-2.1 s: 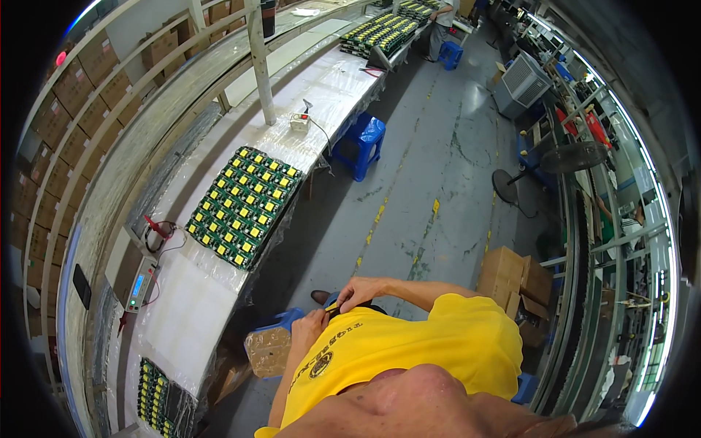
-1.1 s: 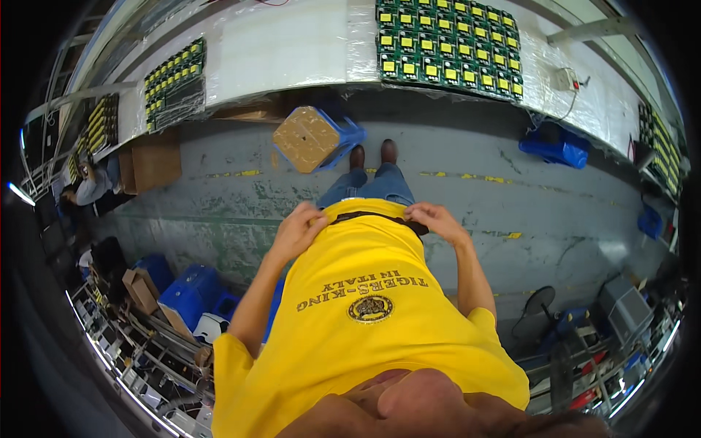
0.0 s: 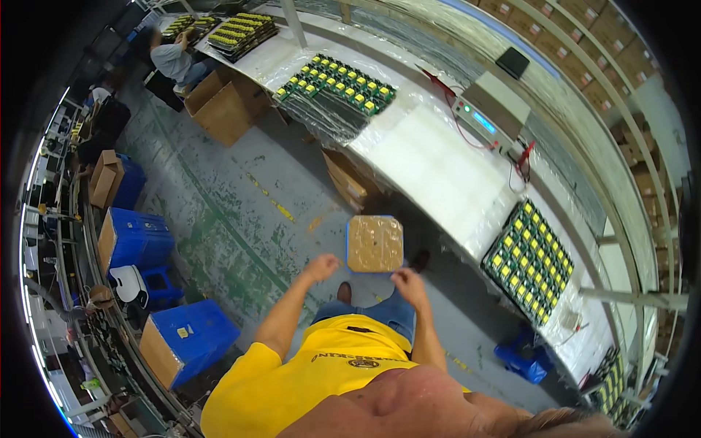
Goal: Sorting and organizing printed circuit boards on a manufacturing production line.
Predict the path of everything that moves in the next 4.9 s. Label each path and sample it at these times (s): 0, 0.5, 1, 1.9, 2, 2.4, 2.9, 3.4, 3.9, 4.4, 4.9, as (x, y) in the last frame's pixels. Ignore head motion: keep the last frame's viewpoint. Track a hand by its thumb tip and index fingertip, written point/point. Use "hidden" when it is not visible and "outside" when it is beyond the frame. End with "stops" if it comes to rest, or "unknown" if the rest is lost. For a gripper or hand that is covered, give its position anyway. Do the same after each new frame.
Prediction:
blue stool with cardboard seat: (375, 243) (375, 243) (358, 219) hidden hidden hidden hidden hidden hidden hidden hidden
green circuit board with yellow transformer: (282, 93) (282, 93) (282, 93) (282, 93) (255, 93) (243, 92) hidden hidden hidden (402, 141) (400, 108)
green circuit board with yellow transformer: (290, 87) (290, 87) (290, 87) (290, 87) (290, 87) (288, 93) (285, 102) (297, 105) (404, 145) (415, 151) (424, 126)
green circuit board with yellow transformer: hidden hidden hidden (280, 82) (280, 82) (286, 92) (295, 106) (311, 106) (424, 154) hidden hidden
green circuit board with yellow transformer: hidden (289, 86) (289, 86) (289, 86) (290, 84) (297, 95) (307, 110) (367, 134) (434, 168) (438, 179) (438, 179)
left hand: (319, 262)/(319, 260) (347, 273)/(340, 273) (333, 205)/(330, 206) (262, 98)/(257, 92) (261, 93)/(256, 85) (255, 95)/(247, 87) (289, 103)/(281, 90) (300, 116)/(299, 96) (402, 159)/(410, 135) (396, 160)/(403, 141) (395, 119)/(404, 107)
right hand: (386, 274)/(388, 270) (395, 267)/(401, 263) (356, 219)/(359, 220) (303, 110)/(304, 94) (288, 93)/(287, 78) (272, 86)/(272, 75) (300, 117)/(298, 99) (308, 117)/(314, 97) (416, 168)/(430, 147) (413, 168)/(421, 152) (420, 136)/(426, 127)

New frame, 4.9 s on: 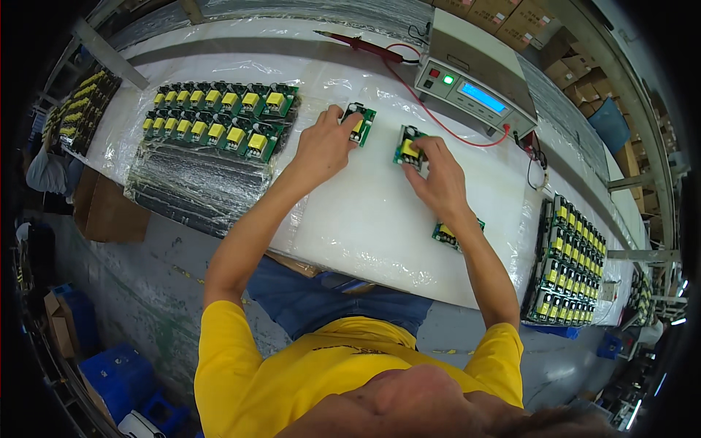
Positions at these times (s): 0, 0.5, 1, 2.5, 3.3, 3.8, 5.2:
green circuit board with yellow transformer: (412, 148) (390, 123) stops
green circuit board with yellow transformer: (456, 232) (456, 232) (456, 232) (445, 152) (441, 145) stops
green circuit board with yellow transformer: (216, 132) (216, 132) (216, 132) (216, 132) (216, 132) (216, 132) (250, 163)
green circuit board with yellow transformer: (235, 137) (235, 137) (235, 137) (235, 137) (235, 137) (235, 137) (324, 178)
green circuit board with yellow transformer: (257, 143) (257, 143) (257, 143) (257, 143) (257, 143) (257, 143) (349, 189)
left hand: (350, 145)/(359, 118) (354, 133)/(359, 110) (353, 133)/(360, 109) (411, 156)/(415, 139) (401, 152)/(408, 137) (412, 148)/(412, 133) (269, 182)/(255, 142)
right hand: (409, 168)/(415, 147) (390, 141)/(394, 124) (389, 141)/(392, 125) (445, 172)/(450, 153) (441, 165)/(444, 149) (441, 164)/(444, 147) (326, 198)/(334, 163)

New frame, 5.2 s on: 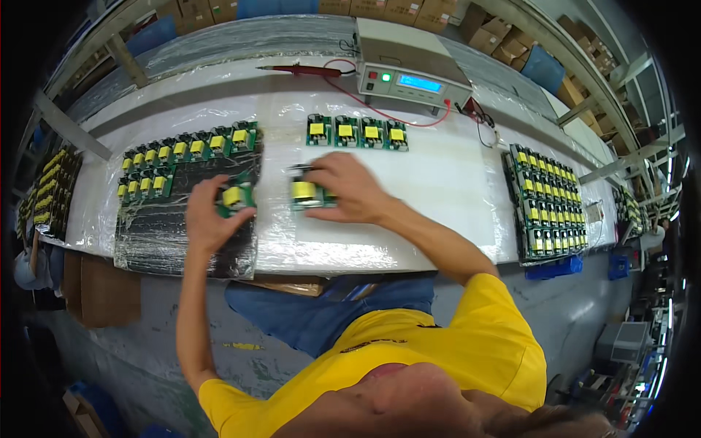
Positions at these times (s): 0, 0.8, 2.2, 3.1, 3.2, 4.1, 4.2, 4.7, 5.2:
green circuit board with yellow transformer: hidden (385, 218) (417, 139) stops
green circuit board with yellow transformer: (233, 197) (414, 212) (441, 143) stops
green circuit board with yellow transformer: (305, 191) (455, 214) (455, 214) (456, 215) (457, 216) (463, 145) stops
green circuit board with yellow transformer: (330, 194) (471, 225) (471, 225) (469, 228) (467, 230) (480, 153) stops
left hand: (254, 212)/(232, 179) (387, 243)/(384, 212) (413, 154)/(412, 144) (439, 209)/(445, 187) (445, 230)/(451, 210) (456, 163)/(456, 151) (453, 161)/(455, 151) (462, 160)/(460, 148) (239, 136)/(221, 115)
right hand: (310, 210)/(309, 177) (408, 237)/(411, 214) (441, 158)/(441, 146) (471, 213)/(472, 194) (474, 241)/(475, 222) (482, 168)/(484, 154) (481, 167)/(482, 154) (483, 167)/(482, 151) (301, 156)/(299, 115)

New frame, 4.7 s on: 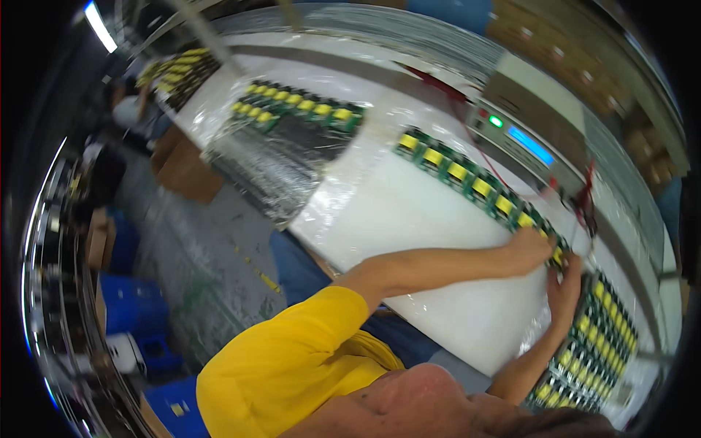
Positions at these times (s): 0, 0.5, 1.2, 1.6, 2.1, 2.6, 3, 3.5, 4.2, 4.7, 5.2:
green circuit board with yellow transformer: (294, 100) hidden hidden hidden (402, 251) (383, 224) (389, 174) (389, 175) (381, 173) stops
green circuit board with yellow transformer: (307, 105) hidden hidden (367, 201) (430, 264) (426, 251) (416, 189) (412, 189) (406, 187) stops
green circuit board with yellow transformer: (323, 111) (321, 110) (318, 109) (406, 214) (460, 298) (456, 287) (456, 287) (456, 287) (460, 287) (436, 207) (439, 202)
green circuit board with yellow transformer: (343, 115) (343, 115) (331, 112) (427, 233) (472, 317) (471, 313) (471, 313) (471, 313) (480, 311) (465, 226) (463, 224)
left hand: (539, 251)/(544, 238) (338, 115)/(330, 90) (325, 125)/(328, 95) (372, 225)/(382, 171) (405, 281)/(411, 238) (381, 241)/(391, 216) (385, 194)/(393, 172) (386, 195)/(394, 172) (448, 302)/(465, 278) (433, 227)/(432, 206) (438, 225)/(444, 203)
right hand: (554, 271)/(564, 254) (375, 158)/(391, 121) (324, 126)/(341, 101) (393, 231)/(417, 203) (432, 308)/(462, 290) (417, 266)/(425, 249) (412, 207)/(418, 193) (412, 211)/(419, 196) (465, 323)/(481, 309) (456, 245)/(465, 232) (457, 242)/(465, 228)

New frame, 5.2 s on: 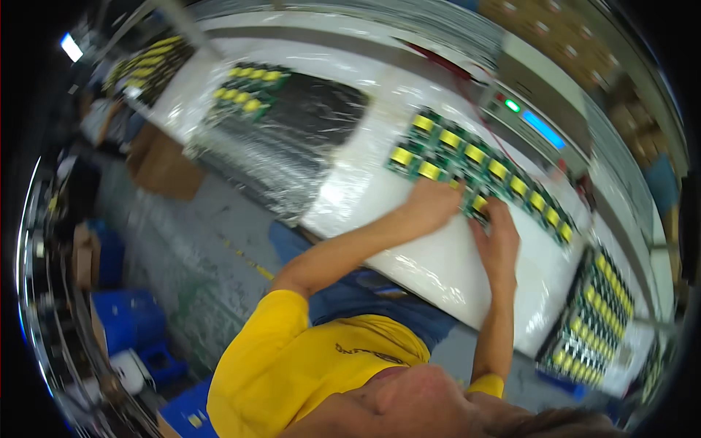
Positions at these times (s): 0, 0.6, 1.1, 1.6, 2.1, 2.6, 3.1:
green circuit board with yellow transformer: (220, 93) hidden hidden hidden hidden (464, 280) (458, 275)
green circuit board with yellow transformer: (230, 95) (231, 96) (231, 97) (262, 144) (424, 265) (477, 284) (480, 285)
green circuit board with yellow transformer: (241, 99) (239, 100) (237, 101) (282, 138) (451, 275) (504, 303) hidden
green circuit board with yellow transformer: (252, 106) (252, 106) (256, 102) (318, 144) (420, 224) (515, 312) (521, 313)
left hand: (453, 206)/(459, 184) (243, 85)/(232, 77) (238, 100)/(229, 89) (268, 157)/(260, 128) (424, 282)/(432, 242) (448, 300)/(467, 270) (446, 288)/(455, 259)
right hand: (474, 223)/(483, 208) (281, 140)/(280, 107) (260, 116)/(268, 97) (281, 158)/(288, 129) (437, 286)/(456, 263) (477, 312)/(499, 293) (475, 306)/(485, 292)

